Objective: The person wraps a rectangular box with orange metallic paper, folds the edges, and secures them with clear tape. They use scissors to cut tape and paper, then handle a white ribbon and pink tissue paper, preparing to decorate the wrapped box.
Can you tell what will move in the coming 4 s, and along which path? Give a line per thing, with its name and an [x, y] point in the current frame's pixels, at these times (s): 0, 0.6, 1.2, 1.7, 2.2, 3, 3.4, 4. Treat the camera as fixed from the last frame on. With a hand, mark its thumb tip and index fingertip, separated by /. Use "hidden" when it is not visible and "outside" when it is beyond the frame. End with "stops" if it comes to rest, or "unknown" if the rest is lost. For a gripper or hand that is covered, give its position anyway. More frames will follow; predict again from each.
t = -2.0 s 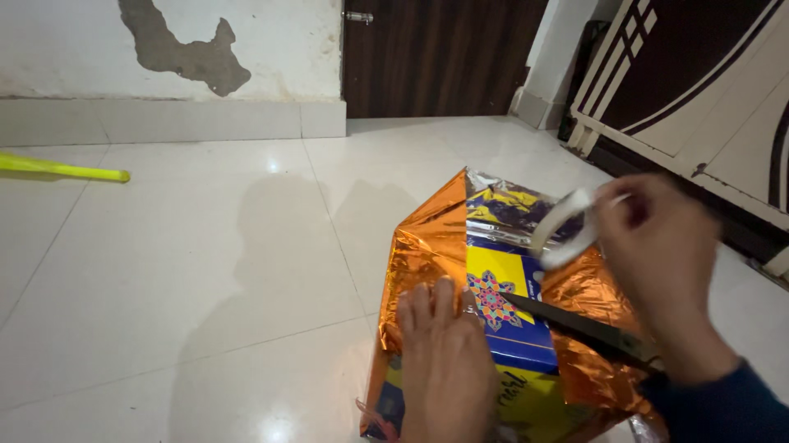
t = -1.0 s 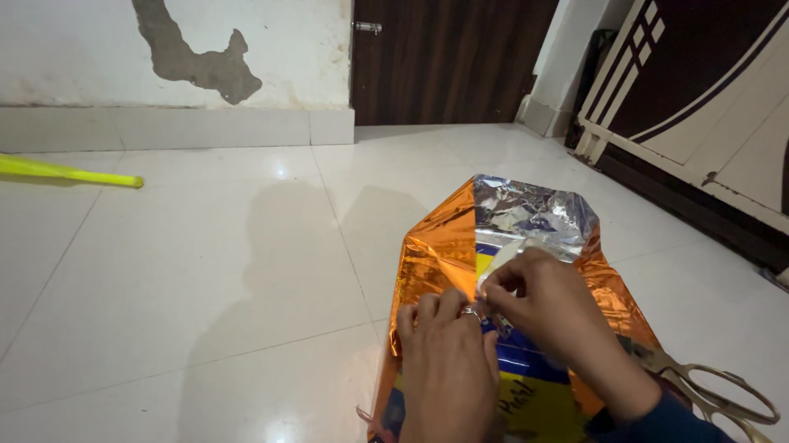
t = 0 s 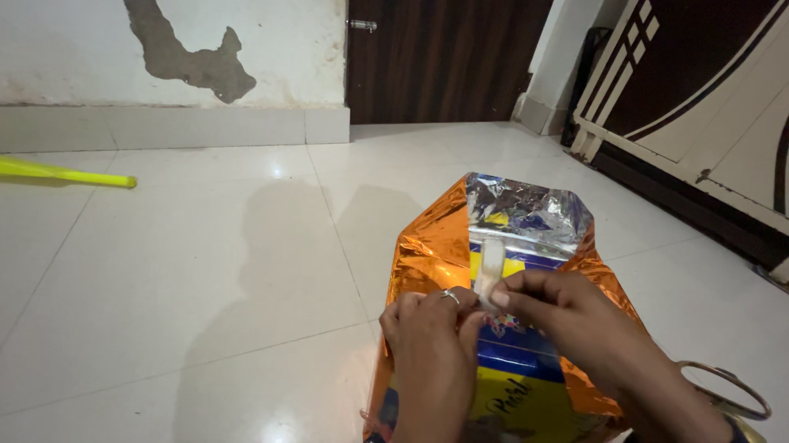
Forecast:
roll of clear tape: [491, 273] [533, 255] [520, 305] [514, 307] [513, 305] [508, 287] [506, 277] [514, 274]
left hand: [483, 316]/[473, 303] [479, 319]/[461, 276] [468, 320]/[447, 277] [467, 319]/[448, 286] [465, 319]/[451, 288] [459, 320]/[458, 305] [461, 316]/[461, 301] [454, 324]/[455, 292]
right hand: [495, 295]/[490, 308] [594, 237]/[573, 254] [504, 288]/[515, 291] [475, 289]/[487, 290] [475, 291]/[486, 286] [464, 304]/[465, 293] [523, 309]/[511, 270] [534, 264]/[518, 250]

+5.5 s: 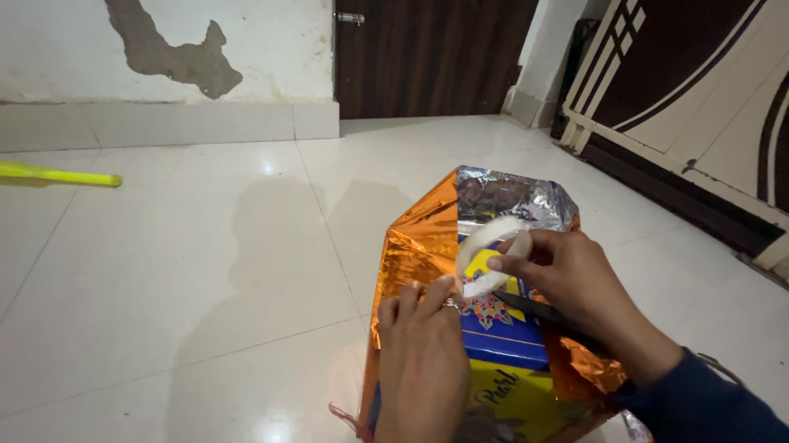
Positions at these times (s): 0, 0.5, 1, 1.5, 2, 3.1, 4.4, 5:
roll of clear tape: [493, 256] [498, 262] [532, 264] [484, 261] [484, 264] [470, 257] [451, 251] [449, 250]
large scissors with brass handles: [579, 335] [579, 335] [579, 335] [627, 344] [647, 348] [651, 382] [613, 376] [592, 374]
orange metallic wrapping paper sheet: [496, 295] [502, 298] [500, 300] [501, 300] [516, 299] stops
left hand: [455, 323]/[456, 314] [467, 322]/[461, 307] [463, 324]/[462, 318] [459, 319]/[459, 298] [452, 315]/[461, 258] [467, 273]/[443, 245] [453, 266]/[442, 230] [450, 266]/[437, 226]
right hand: [500, 265]/[511, 264] [500, 276]/[506, 227] [541, 272]/[551, 228] [646, 379]/[636, 349] [693, 401]/[671, 363] outside/[705, 441] [627, 441]/[661, 434] [613, 436]/[643, 431]

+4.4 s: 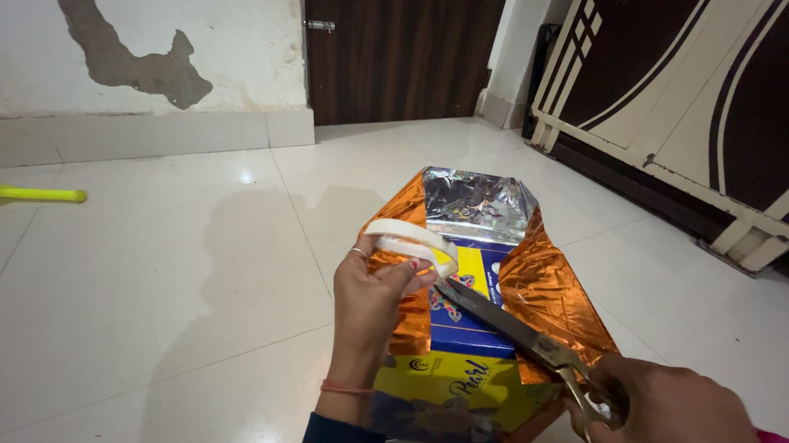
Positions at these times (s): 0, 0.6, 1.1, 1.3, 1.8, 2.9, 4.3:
roll of clear tape: [411, 247] [408, 246] [411, 230] [405, 221] [365, 199] [409, 216] [487, 221]
large scissors with brass handles: [552, 352] [537, 352] [543, 349] [552, 350] [554, 332] [459, 300] [467, 304]
left hand: [412, 261]/[402, 228] [408, 261]/[396, 224] [410, 265]/[377, 223] [410, 268]/[380, 228] [379, 243]/[353, 207] [413, 251]/[385, 220] [478, 255]/[463, 215]
right hand: [578, 414]/[608, 406] [566, 412]/[594, 405] [570, 407]/[602, 410] [584, 415]/[611, 408] [579, 399]/[605, 385] [519, 339]/[502, 316] [515, 281]/[512, 263]

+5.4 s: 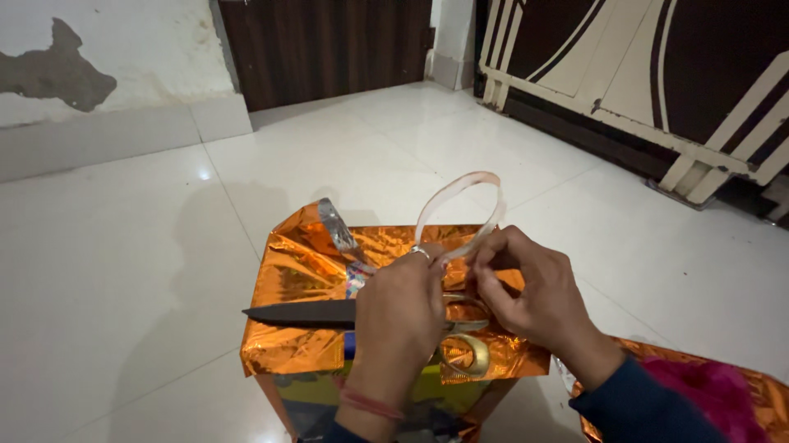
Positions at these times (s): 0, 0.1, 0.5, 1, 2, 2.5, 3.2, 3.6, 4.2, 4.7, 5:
roll of clear tape: [459, 215] [458, 217] [458, 222] [462, 223] [453, 242] [458, 243] [511, 287] [532, 347] [580, 369] [568, 343] [562, 341]
left hand: [439, 265]/[442, 254] [438, 265]/[437, 257] [439, 266]/[437, 263] [437, 272]/[439, 267] [423, 255]/[419, 229] [433, 255]/[414, 227] [483, 271]/[470, 239] [501, 304]/[485, 274] [584, 383]/[555, 326] [583, 387]/[535, 289] [576, 387]/[552, 288]
right hand: [477, 269]/[483, 258] [467, 268]/[481, 252] [459, 268]/[479, 230] [476, 253]/[475, 219] [469, 267]/[465, 262] [472, 276]/[467, 273] [523, 291]/[509, 291] [559, 325]/[522, 334] [616, 328]/[569, 319] [608, 371]/[594, 342] [597, 389]/[593, 358]

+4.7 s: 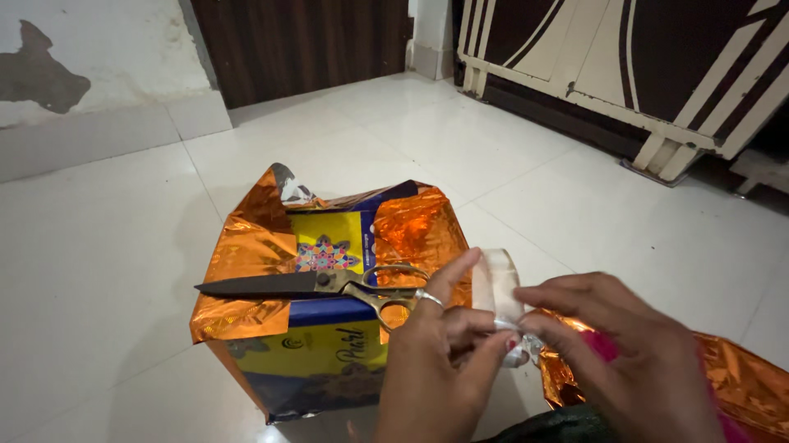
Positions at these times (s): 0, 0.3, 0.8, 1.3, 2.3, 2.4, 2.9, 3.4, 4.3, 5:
roll of clear tape: [499, 302] [491, 298] [480, 296] [489, 301] [490, 274] [471, 261] [427, 245] [407, 210] [432, 171] [437, 180]
orange metallic wrapping paper sheet: [335, 261] [335, 261] [335, 261] [335, 261] [335, 261] [335, 261] [335, 261] [335, 261] [318, 279] [322, 276]
left hand: [507, 338]/[468, 253] [499, 337]/[479, 250] [497, 339]/[508, 288] [507, 363]/[517, 300] [441, 324]/[490, 287] [420, 305]/[465, 274] [370, 290]/[390, 218] [354, 262]/[373, 208] [385, 237]/[385, 230] [400, 250]/[401, 240]
right hand: [537, 325]/[527, 300] [524, 341]/[522, 313] [525, 356]/[530, 343] [543, 362]/[544, 349] [513, 323]/[491, 329] [492, 315]/[471, 320] [437, 283]/[408, 292] [427, 252]/[405, 253] [454, 196]/[445, 193] [477, 196]/[468, 198]

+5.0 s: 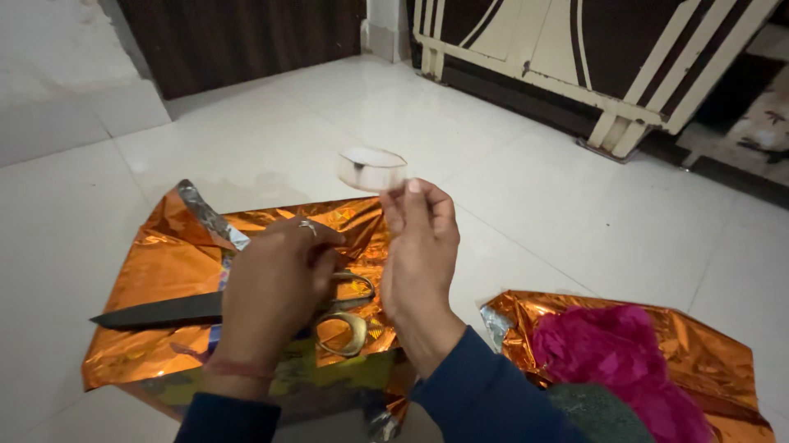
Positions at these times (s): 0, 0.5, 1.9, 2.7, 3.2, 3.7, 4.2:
roll of clear tape: [372, 169] [389, 158] [442, 187] [374, 224] [347, 208] [374, 214] [380, 226]
orange metallic wrapping paper sheet: [253, 283] [251, 281] [268, 285] [259, 290] [264, 288] [265, 287] [272, 288]
left hand: [333, 251]/[336, 239] [339, 254]/[331, 237] [363, 270]/[341, 286] [365, 272]/[337, 270] [356, 252]/[334, 269] [358, 253]/[344, 247] [383, 271]/[355, 250]
right hand: [416, 185]/[408, 186] [407, 185]/[400, 185] [450, 173]/[456, 175] [364, 208]/[365, 200] [368, 228]/[370, 220] [388, 252]/[389, 243] [410, 228]/[408, 199]

